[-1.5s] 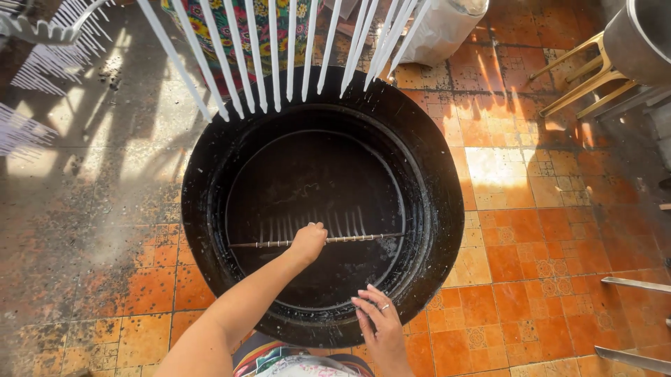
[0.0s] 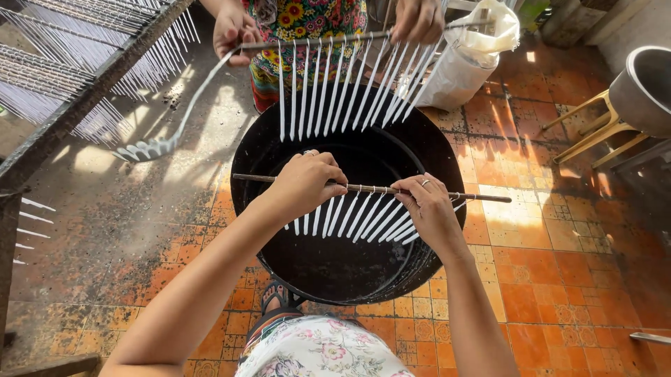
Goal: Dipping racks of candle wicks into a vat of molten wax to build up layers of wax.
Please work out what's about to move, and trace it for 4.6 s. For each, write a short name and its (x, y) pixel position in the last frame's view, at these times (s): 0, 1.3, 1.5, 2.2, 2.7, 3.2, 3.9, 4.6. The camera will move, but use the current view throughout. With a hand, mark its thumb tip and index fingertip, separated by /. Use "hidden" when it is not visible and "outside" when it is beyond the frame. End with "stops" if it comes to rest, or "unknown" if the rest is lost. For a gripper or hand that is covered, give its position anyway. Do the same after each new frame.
wooden rod with hanging white candles: (367, 199) (357, 206) (354, 202) (345, 163) (338, 172) (331, 214) (352, 198) (359, 165)
left hand: (343, 191)/(342, 184) (359, 203)/(358, 195) (355, 202)/(354, 195) (343, 161)/(342, 157) (335, 177)/(334, 174) (332, 219)/(330, 218) (351, 196)/(349, 193) (366, 157)/(361, 152)
right hand: (396, 195)/(394, 189) (388, 206)/(389, 189) (404, 231)/(405, 219) (378, 253)/(379, 247) (380, 259)/(380, 252) (377, 256)/(378, 249) (367, 263)/(367, 264) (367, 271)/(367, 271)

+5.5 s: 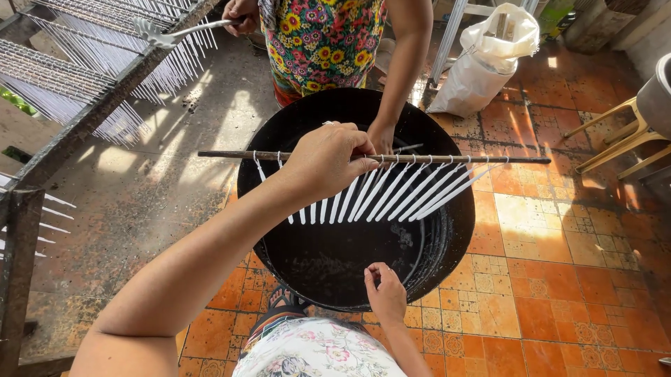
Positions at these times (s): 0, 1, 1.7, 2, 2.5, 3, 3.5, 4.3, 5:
wooden rod with hanging white candles: (372, 173) (363, 229) (359, 227) (356, 226) (353, 224) (351, 225) (357, 226) (358, 229) (357, 234)
left hand: (378, 165)/(371, 163) (363, 229)/(361, 226) (359, 230)/(357, 226) (354, 229)/(354, 225) (351, 226)/(351, 221) (351, 225)/(351, 221) (332, 201)/(333, 198) (308, 224)/(309, 217) (345, 230)/(349, 221)
right hand: (368, 272)/(369, 274) (366, 270)/(366, 277) (366, 267)/(366, 280) (388, 231)/(391, 217) (391, 224)/(387, 221) (386, 229)/(384, 222) (393, 233)/(389, 227) (395, 234)/(392, 229) (390, 238)/(387, 233)

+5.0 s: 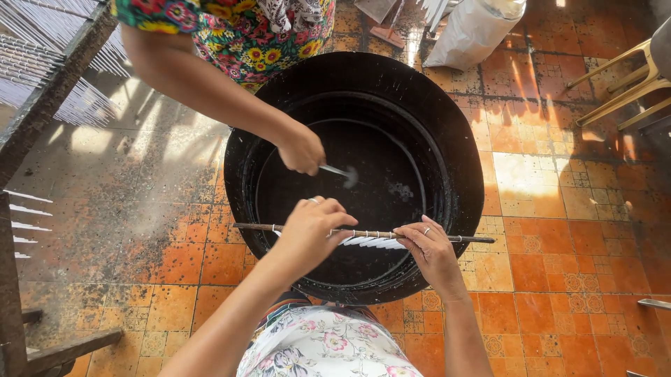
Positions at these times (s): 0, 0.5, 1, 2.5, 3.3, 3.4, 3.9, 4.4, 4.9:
wooden rod with hanging white candles: (364, 237) (358, 243) (358, 239) (338, 189) (341, 201) (342, 205) (367, 197) (390, 176) (398, 188)
left hand: (351, 234)/(354, 224) (357, 249)/(355, 241) (351, 242)/(349, 234) (327, 195)/(333, 194) (326, 212)/(334, 209) (330, 211)/(338, 208) (360, 186)/(360, 191) (412, 149)/(392, 148) (398, 173)/(387, 158)
right hand: (400, 239)/(397, 233) (393, 247)/(389, 240) (388, 243)/(386, 229) (379, 241)/(381, 233) (379, 248)/(381, 239) (380, 251)/(380, 243) (402, 237)/(407, 229) (435, 175)/(428, 160) (443, 179)/(435, 166)

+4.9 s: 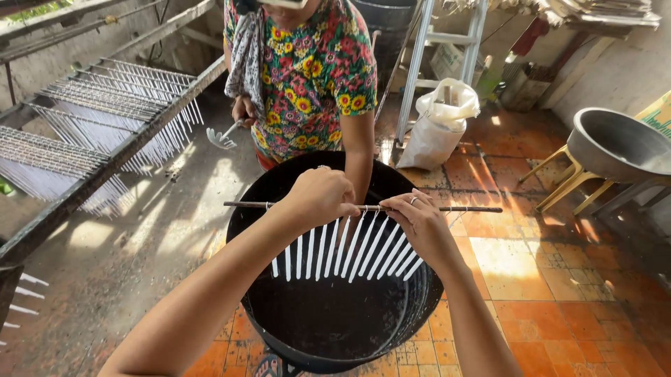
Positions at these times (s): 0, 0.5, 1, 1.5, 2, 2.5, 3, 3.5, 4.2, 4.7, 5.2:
wooden rod with hanging white candles: (359, 222) (370, 194) (372, 179) (367, 194) (345, 233) (332, 263) (329, 262) (336, 225) (345, 229) (347, 237) (336, 261)
left hand: (358, 212)/(351, 203) (370, 180)/(364, 179) (376, 159)/(377, 159) (372, 180)/(367, 182) (345, 231)/(340, 228) (330, 264)/(326, 263) (328, 264)/(324, 262) (343, 224)/(334, 219) (351, 223)/(347, 220) (361, 234)/(356, 223) (329, 325)/(323, 329)
right hand: (387, 211)/(381, 203) (405, 184)/(399, 177) (407, 167)/(399, 159) (398, 185)/(393, 177) (408, 258)/(404, 250) (402, 294)/(400, 285) (388, 291)/(386, 283) (373, 226)/(375, 208) (374, 223)/(364, 214) (382, 236)/(361, 224) (362, 260)/(356, 240)

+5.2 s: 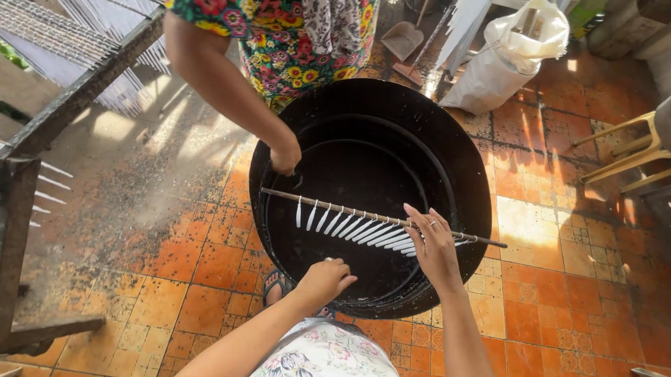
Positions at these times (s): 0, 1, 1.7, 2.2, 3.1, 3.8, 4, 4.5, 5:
wooden rod with hanging white candles: (377, 223) (370, 227) (371, 151) (348, 194) (355, 213) (387, 162) (406, 143) (449, 137) (452, 178)
left hand: (353, 280)/(345, 280) (355, 276)/(345, 279) (359, 268)/(350, 274) (349, 241)/(345, 259) (356, 270)/(348, 274) (357, 283)/(351, 285) (357, 283)/(350, 285) (358, 285)/(352, 286) (385, 297)/(380, 296)
right hand: (407, 227)/(406, 205) (395, 234)/(390, 222) (391, 156)/(385, 151) (363, 205)/(360, 202) (373, 218)/(369, 215) (430, 171)/(428, 157) (461, 149)/(459, 134) (517, 143)/(514, 124) (509, 180)/(503, 166)

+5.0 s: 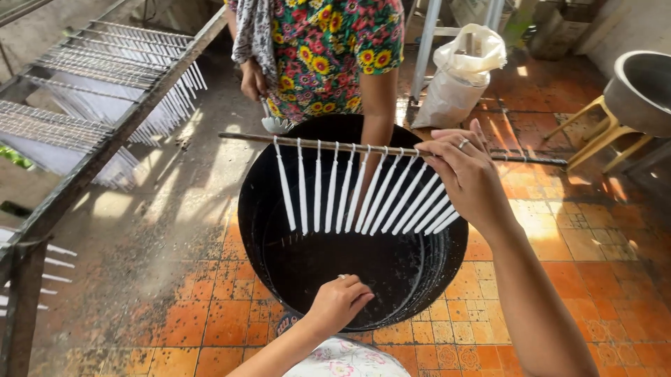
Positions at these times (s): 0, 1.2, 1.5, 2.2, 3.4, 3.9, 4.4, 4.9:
wooden rod with hanging white candles: (386, 168) (374, 222) (368, 225) (355, 249) (331, 210) (339, 204) (359, 214) (361, 236)
left hand: (371, 295)/(368, 295) (378, 219)/(374, 216) (373, 223)/(368, 223) (356, 252)/(350, 250) (333, 212)/(328, 211) (342, 204)/(335, 204) (361, 214)/(355, 210) (366, 235)/(362, 229)
right hand: (428, 160)/(420, 149) (398, 218)/(393, 212) (395, 225)/(388, 217) (380, 281)/(379, 271) (384, 276)/(386, 268) (382, 278)/(382, 271) (407, 238)/(407, 226) (388, 236)/(380, 225)

